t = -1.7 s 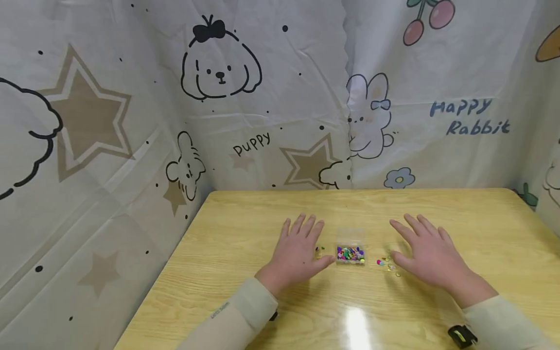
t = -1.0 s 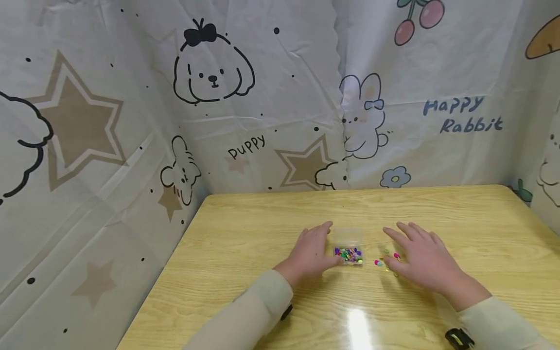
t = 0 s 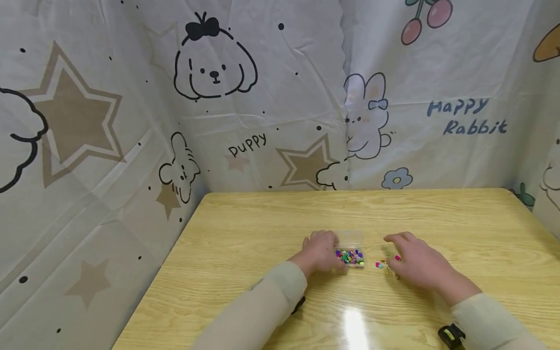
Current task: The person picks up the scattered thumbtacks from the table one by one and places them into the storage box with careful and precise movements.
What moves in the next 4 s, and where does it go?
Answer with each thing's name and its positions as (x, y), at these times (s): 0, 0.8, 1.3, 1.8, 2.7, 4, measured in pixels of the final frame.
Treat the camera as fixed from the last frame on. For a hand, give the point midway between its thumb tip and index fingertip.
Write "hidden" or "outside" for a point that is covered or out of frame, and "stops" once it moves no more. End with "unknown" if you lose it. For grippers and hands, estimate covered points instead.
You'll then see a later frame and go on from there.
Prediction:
red-pink thumbtack: (398, 258) (391, 253) (388, 254) (388, 253) (385, 253) (361, 255)
right hand: (375, 245) (381, 249) (379, 251) (380, 250) (376, 250) (353, 255)

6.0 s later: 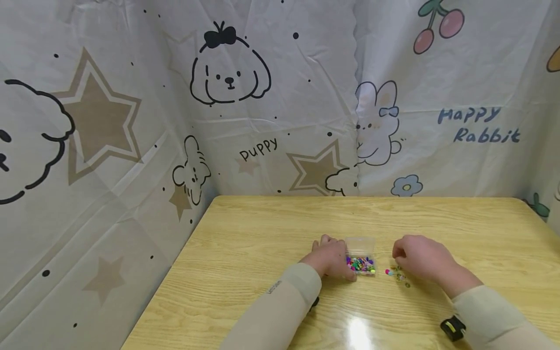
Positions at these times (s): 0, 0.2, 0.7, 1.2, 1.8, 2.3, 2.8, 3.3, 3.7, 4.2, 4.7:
gold thumbtack: (396, 266) (396, 266) (398, 266) (397, 266) (396, 263) (389, 263) (381, 263) (374, 262) (371, 262) (369, 263) hidden
right hand: (385, 256) (388, 258) (391, 262) (391, 263) (389, 261) (381, 261) (373, 261) (366, 261) stops

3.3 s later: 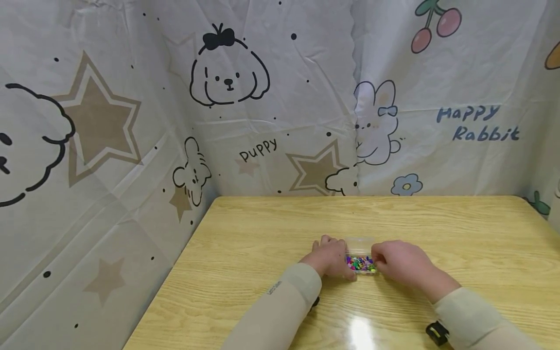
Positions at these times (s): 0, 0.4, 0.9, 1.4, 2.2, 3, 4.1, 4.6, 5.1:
gold thumbtack: hidden hidden hidden hidden hidden (392, 266) (387, 263) (379, 260) (373, 260)
right hand: (367, 260) (363, 261) (362, 262) (365, 260) (377, 259) (384, 262) (380, 260) (371, 258) (366, 259)

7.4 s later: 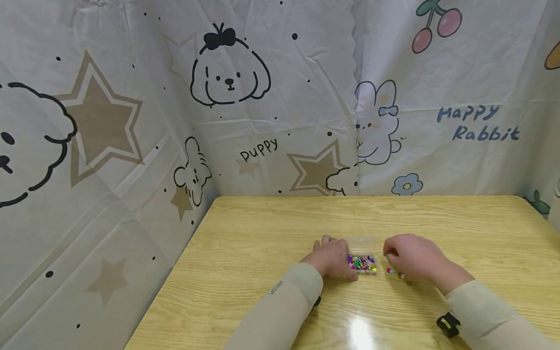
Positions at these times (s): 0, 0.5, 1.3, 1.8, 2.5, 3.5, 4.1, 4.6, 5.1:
small metallic thumbtack: hidden (395, 270) (395, 267) (394, 266) (386, 263) (376, 260) (371, 260) hidden hidden
right hand: (376, 254) (385, 257) (386, 262) (385, 261) (377, 260) (368, 259) (364, 260) (364, 260) (379, 257)

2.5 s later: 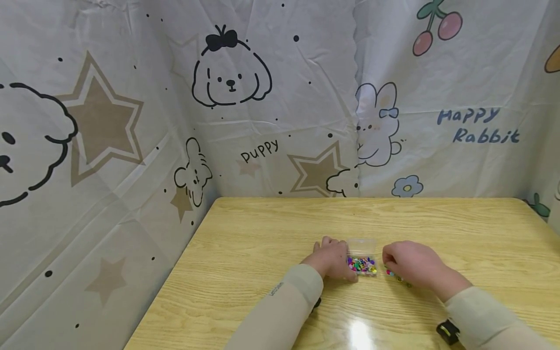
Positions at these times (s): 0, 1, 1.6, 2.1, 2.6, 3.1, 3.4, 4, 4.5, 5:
small metallic thumbtack: (386, 264) (376, 261) (371, 262) hidden hidden hidden hidden hidden hidden hidden
light blue thumbtack: (392, 273) (392, 273) (392, 273) (392, 273) (392, 273) (392, 273) (392, 271) (391, 269) (390, 266) (382, 262)
right hand: (377, 262) (368, 260) (364, 262) (364, 261) (379, 258) (382, 264) (381, 266) (385, 266) (382, 262) (374, 259)

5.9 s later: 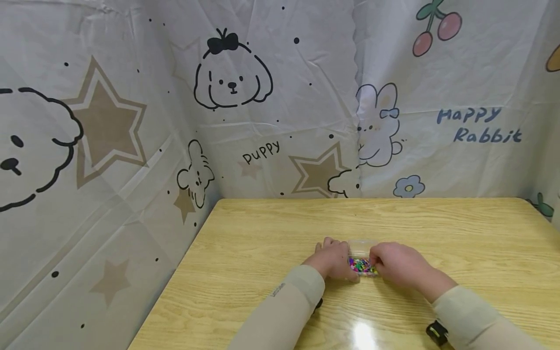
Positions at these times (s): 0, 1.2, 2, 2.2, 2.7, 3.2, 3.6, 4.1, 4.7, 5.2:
bright pink thumbtack: (391, 273) (391, 273) (391, 273) (391, 273) (390, 271) (386, 267) (381, 265) (376, 264) (372, 264) (371, 265)
right hand: (366, 262) (371, 259) (382, 265) (383, 267) (385, 267) (378, 265) (373, 263) (368, 263) (364, 264) (362, 266)

